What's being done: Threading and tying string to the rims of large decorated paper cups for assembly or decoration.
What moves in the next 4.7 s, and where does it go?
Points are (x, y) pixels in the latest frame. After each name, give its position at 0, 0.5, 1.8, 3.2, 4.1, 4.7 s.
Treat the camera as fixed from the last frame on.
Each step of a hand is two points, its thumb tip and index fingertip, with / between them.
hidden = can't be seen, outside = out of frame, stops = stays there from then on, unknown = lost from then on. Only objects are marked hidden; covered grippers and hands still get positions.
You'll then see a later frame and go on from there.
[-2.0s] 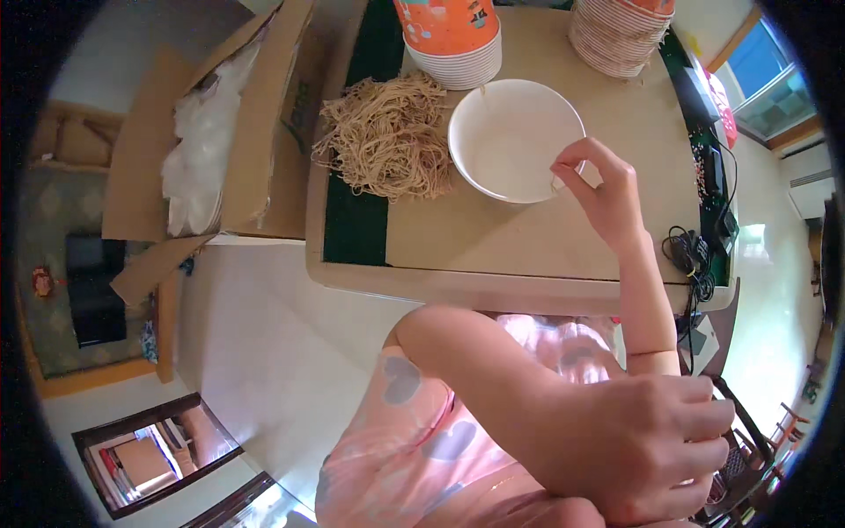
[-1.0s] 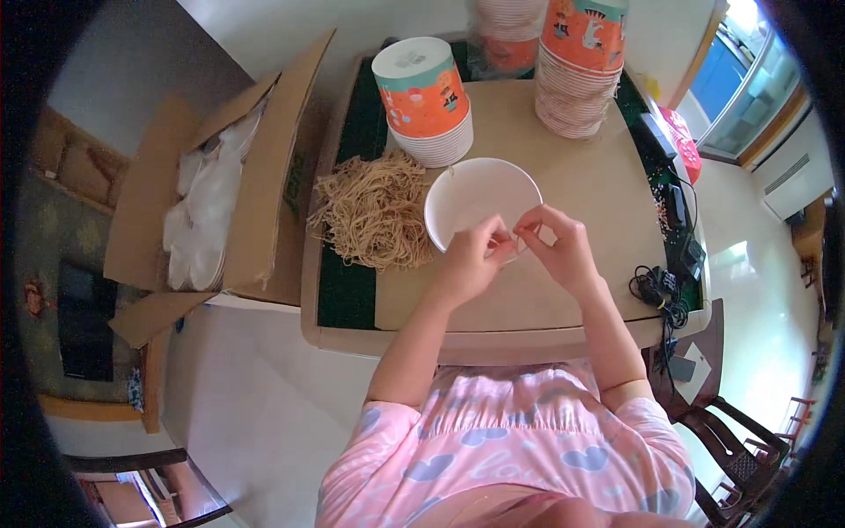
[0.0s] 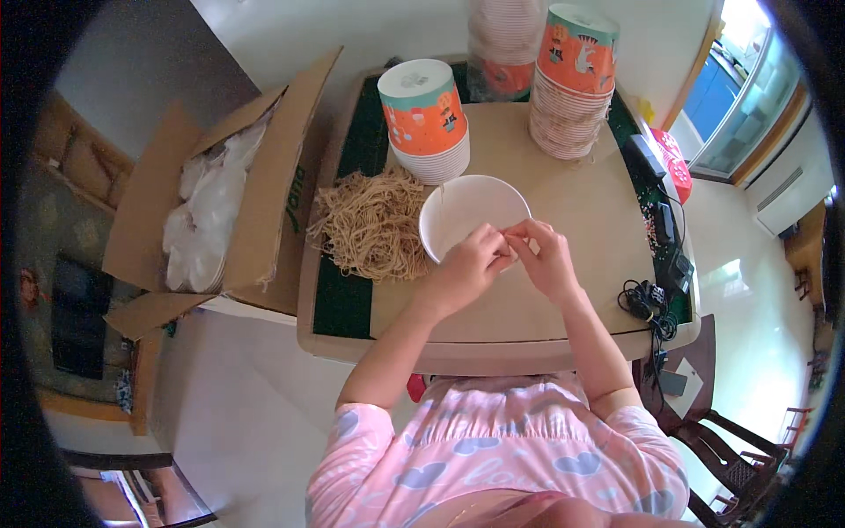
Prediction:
orange and teal paper cup: (473, 218) (462, 227) (455, 229) (455, 229) (457, 230) (456, 240)
piece of tan string: (506, 238) (495, 240) (476, 251) (467, 254) (465, 249) (487, 253)
left hand: (504, 257)/(503, 249) (490, 235)/(493, 248) (466, 246)/(466, 243) (464, 259)/(462, 257) (458, 251)/(455, 249) (480, 257)/(475, 258)
right hand: (510, 239)/(510, 234) (499, 249)/(503, 239) (481, 258)/(487, 239) (473, 256)/(475, 252) (478, 257)/(481, 255) (493, 262)/(493, 254)

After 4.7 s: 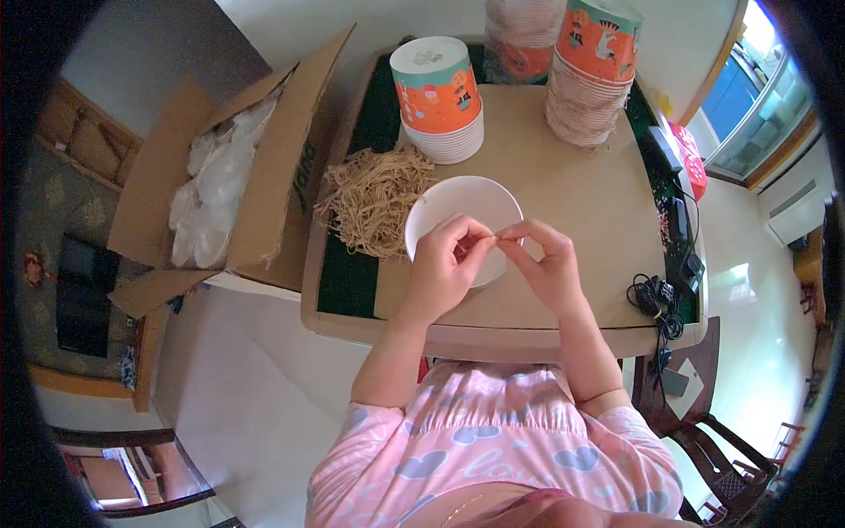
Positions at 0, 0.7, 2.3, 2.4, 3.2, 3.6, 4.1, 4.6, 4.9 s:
orange and teal paper cup: (465, 222) (465, 240) (524, 267) (525, 267) (532, 271) (670, 2) (598, 33) (601, 42) (601, 42)
piece of tan string: (496, 238) (509, 215) hidden hidden hidden hidden hidden hidden hidden
left hand: (489, 241)/(484, 241) (499, 203)/(497, 207) (467, 241)/(474, 245) (468, 244)/(473, 249) (463, 232)/(481, 241) (467, 246)/(473, 228) (560, 440)/(591, 426) (486, 146)/(491, 129) (393, 90)/(394, 88)
right hand: (502, 247)/(502, 238) (533, 240)/(536, 226) (542, 226)/(538, 226) (540, 229)/(538, 228) (544, 229)/(532, 227) outside (611, 38)/outside (539, 112)/(528, 64) (486, 125)/(480, 85)

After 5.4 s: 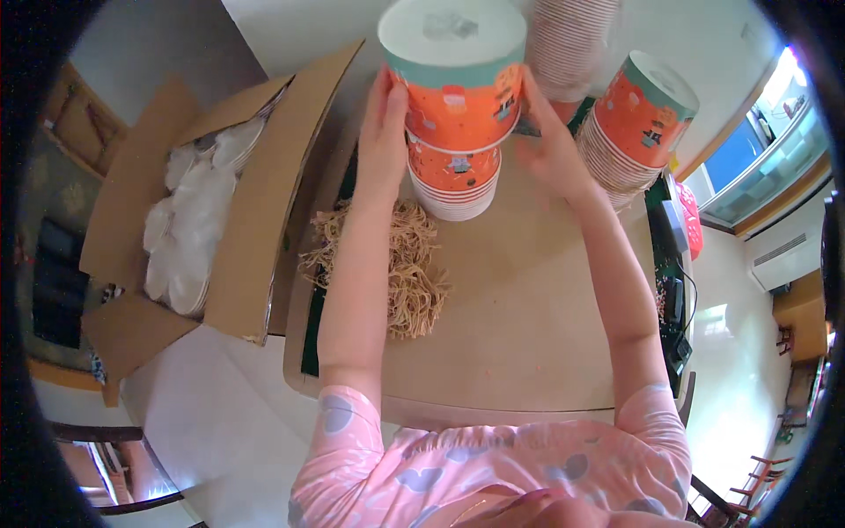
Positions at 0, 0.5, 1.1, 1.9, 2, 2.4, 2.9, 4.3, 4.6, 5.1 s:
orange and teal paper cup: (454, 73) (535, 325) (524, 350) (524, 350) (524, 350) (524, 350) (526, 321) (519, 323) stops
piece of tan string: hidden hidden (355, 269) (489, 441) (496, 438) (529, 421) (514, 406) (515, 407) (510, 404) (498, 392)
left hand: (390, 85)/(384, 75) (385, 275)/(384, 263) (342, 252)/(342, 252) (466, 441)/(466, 437) (478, 438)/(478, 434) (503, 419)/(508, 411) (519, 353)/(534, 332) (522, 369)/(537, 347) (527, 356)/(535, 342) (539, 334)/(533, 338)
right hand: (517, 138)/(524, 71) (584, 281)/(584, 261) (610, 341)/(612, 324) (510, 445)/(510, 441) (504, 448)/(504, 441) (554, 411)/(556, 410) (548, 364)/(555, 357) (543, 365)/(552, 363) (541, 362)/(548, 357) (530, 399)/(535, 391)

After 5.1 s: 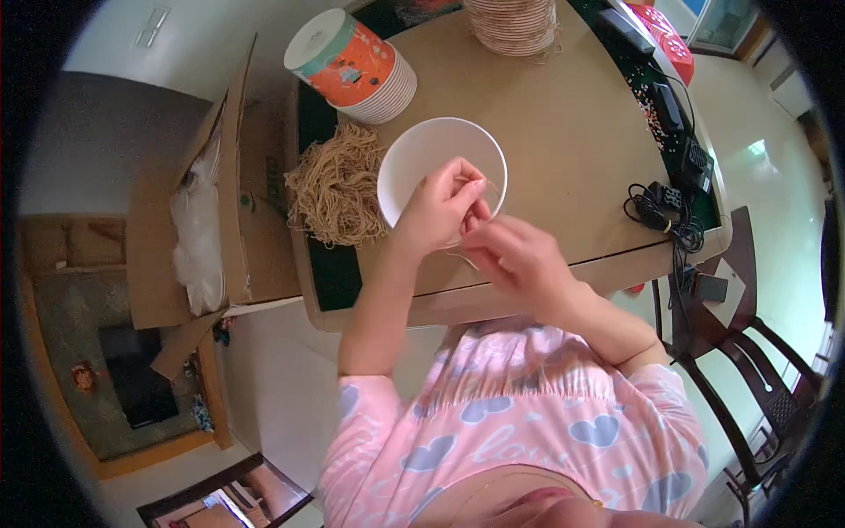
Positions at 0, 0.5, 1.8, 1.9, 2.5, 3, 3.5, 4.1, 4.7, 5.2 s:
piece of tan string: (462, 257) (502, 261) (492, 211) (493, 211) (497, 204) (493, 215) (498, 199) (504, 199) (487, 192) (490, 196)
left hand: (479, 181)/(478, 188) (487, 195)/(483, 198) (483, 201)/(478, 196) (484, 204)/(480, 197) (487, 204)/(484, 196) (482, 208)/(473, 205) (483, 218)/(495, 204) (492, 199)/(487, 195) (480, 184)/(484, 192) (475, 184)/(473, 190)
right hand: (483, 251)/(478, 238) (508, 227)/(514, 210) (488, 189)/(484, 181) (488, 187)/(484, 180) (495, 185)/(491, 176) (492, 195)/(496, 190) (492, 180)/(493, 179) (496, 177)/(493, 178) (492, 188)/(493, 183) (503, 171)/(501, 168)

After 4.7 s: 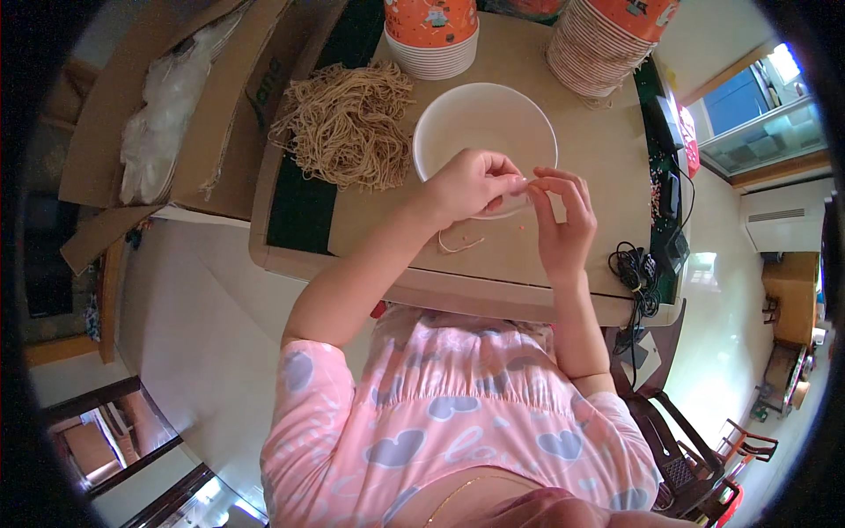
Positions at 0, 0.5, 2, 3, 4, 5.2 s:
piece of tan string: (523, 191) (523, 196) (525, 183) (512, 180) (512, 182) (530, 173)
left hand: (521, 182)/(517, 190) (515, 179)/(508, 183) (509, 184)/(504, 180) (489, 174)/(489, 168) (503, 172)/(499, 162) (533, 169)/(525, 164)
right hand: (530, 190)/(535, 186) (546, 181)/(545, 177) (536, 161)/(533, 161) (526, 171)/(522, 166) (518, 185)/(518, 178) (539, 154)/(534, 147)

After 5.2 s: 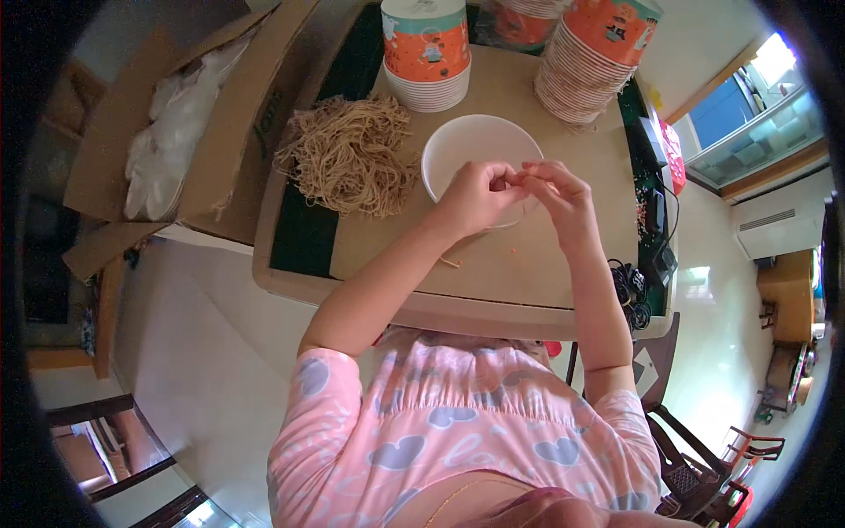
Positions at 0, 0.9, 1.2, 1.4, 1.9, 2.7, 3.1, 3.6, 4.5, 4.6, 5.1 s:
orange and teal paper cup: (483, 168) (485, 170) (487, 170) (485, 171) (484, 171) (465, 166) (464, 167) (455, 166) stops
piece of tan string: (520, 198) (524, 199) (527, 187) (524, 184) (515, 207) (509, 195) (505, 192) (488, 203) (483, 203) stops
left hand: (523, 194)/(515, 189) (521, 198)/(514, 199) (519, 198)/(512, 198) (518, 198)/(506, 198) (497, 215)/(503, 211) (511, 185)/(505, 201) (500, 191)/(500, 194) (481, 201)/(483, 193) (474, 197)/(475, 188) (472, 198)/(473, 189) (469, 201)/(470, 193)
right hand: (528, 179)/(523, 173) (541, 190)/(548, 184) (539, 179)/(547, 181) (539, 183)/(540, 179) (527, 196)/(527, 193) (516, 198)/(522, 192) (513, 206)/(512, 191) (495, 204)/(497, 201) (493, 209)/(496, 202) stops

